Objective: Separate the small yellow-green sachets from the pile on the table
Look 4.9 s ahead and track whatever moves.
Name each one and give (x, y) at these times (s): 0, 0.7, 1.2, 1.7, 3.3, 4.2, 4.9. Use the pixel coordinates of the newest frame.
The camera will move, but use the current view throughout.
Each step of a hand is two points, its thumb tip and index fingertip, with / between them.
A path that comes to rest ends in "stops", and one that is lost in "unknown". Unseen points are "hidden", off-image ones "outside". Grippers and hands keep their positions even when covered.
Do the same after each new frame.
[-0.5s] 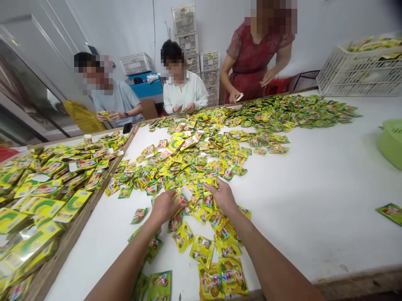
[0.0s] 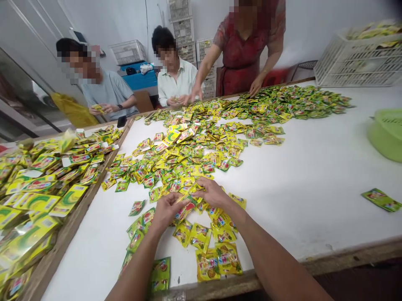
yellow carton with red print: (184, 209) (180, 207) (177, 209) (175, 209) hidden hidden hidden
yellow carton with red print: hidden hidden hidden hidden (173, 149) (176, 180) (169, 205)
small yellow sachet: (195, 193) (185, 191) hidden hidden hidden hidden hidden
left hand: (189, 200)/(184, 199) (183, 196)/(182, 193) (180, 195)/(181, 192) (178, 194)/(179, 194) (169, 147)/(169, 141) (176, 187)/(168, 178) (167, 201)/(168, 200)
right hand: (193, 192)/(196, 192) (188, 189)/(187, 192) (181, 196)/(186, 193) (179, 202)/(182, 204) unknown

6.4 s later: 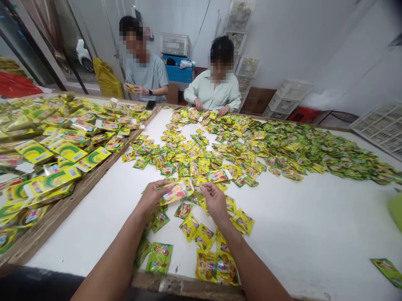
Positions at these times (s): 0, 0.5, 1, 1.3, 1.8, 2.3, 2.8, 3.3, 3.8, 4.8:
yellow carton with red print: (177, 192) (174, 190) (177, 200) (182, 202) (186, 201) (187, 197) (190, 195) (189, 199) hidden hidden
yellow carton with red print: (219, 176) (219, 176) (219, 176) (219, 176) (219, 176) (219, 176) (219, 176) (219, 176) (217, 178) (168, 178)
small green sachet: (183, 210) (185, 216) (198, 194) (197, 196) hidden hidden hidden hidden hidden hidden
left hand: (176, 187)/(174, 184) (173, 183)/(170, 183) (180, 193)/(178, 189) (182, 196)/(183, 191) (186, 194)/(186, 192) (188, 191)/(188, 189) (188, 189)/(188, 186) (195, 197)/(192, 191) (114, 153)/(99, 148) (170, 175)/(166, 175)
right hand: (196, 189)/(197, 189) (181, 215)/(187, 207) (202, 190)/(205, 191) (196, 195)/(196, 195) (200, 193)/(200, 183) (202, 190)/(204, 182) (201, 190)/(200, 186) (197, 191)/(198, 183) (217, 179)/(224, 173) (186, 185)/(186, 176)

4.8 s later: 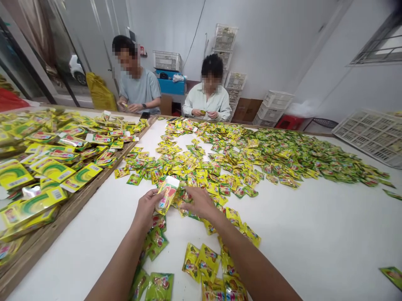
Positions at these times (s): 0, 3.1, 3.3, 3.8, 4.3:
yellow carton with red print: (166, 196) (183, 218) (181, 216) (184, 220) (184, 223)
left hand: (168, 192)/(163, 192) (187, 207)/(181, 211) (186, 207)/(181, 209) (190, 210)/(184, 212) (191, 209)/(187, 211)
right hand: (185, 201)/(184, 192) (205, 202)/(210, 209) (206, 202)/(212, 209) (207, 200)/(209, 204) (197, 208)/(199, 213)

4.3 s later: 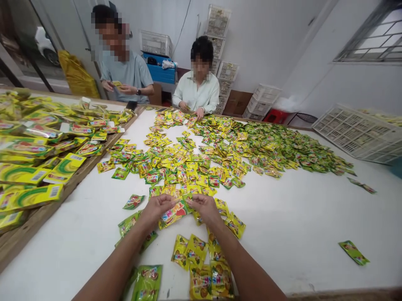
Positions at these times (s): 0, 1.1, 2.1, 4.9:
left hand: (180, 201)/(177, 203) (176, 202)/(173, 205) (182, 207)/(180, 202) (113, 266)/(104, 252)
right hand: (186, 200)/(189, 204) (195, 197)/(188, 197) (189, 209)/(187, 197) unknown

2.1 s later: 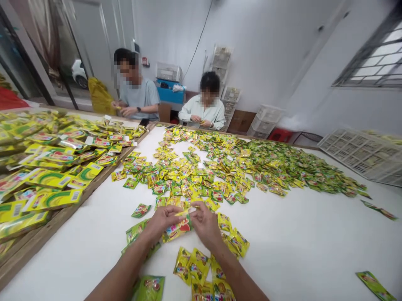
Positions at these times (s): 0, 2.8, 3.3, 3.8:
left hand: (186, 217)/(184, 213) (118, 272)/(110, 257) (89, 290)/(105, 267) (90, 293)/(109, 265)

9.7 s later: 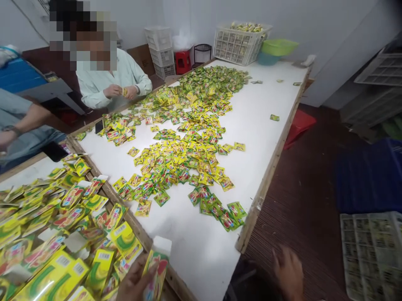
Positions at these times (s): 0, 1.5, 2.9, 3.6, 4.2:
yellow carton with red print: (155, 269) (154, 286) outside hidden hidden
small yellow sachet: hidden (163, 248) outside hidden hidden
small green sachet: hidden hidden (172, 266) outside outside
left hand: (157, 260)/(155, 252) (151, 272)/(153, 258) outside unknown
right hand: (271, 236)/(271, 230) (178, 211)/(175, 208) (166, 269)/(176, 258) unknown

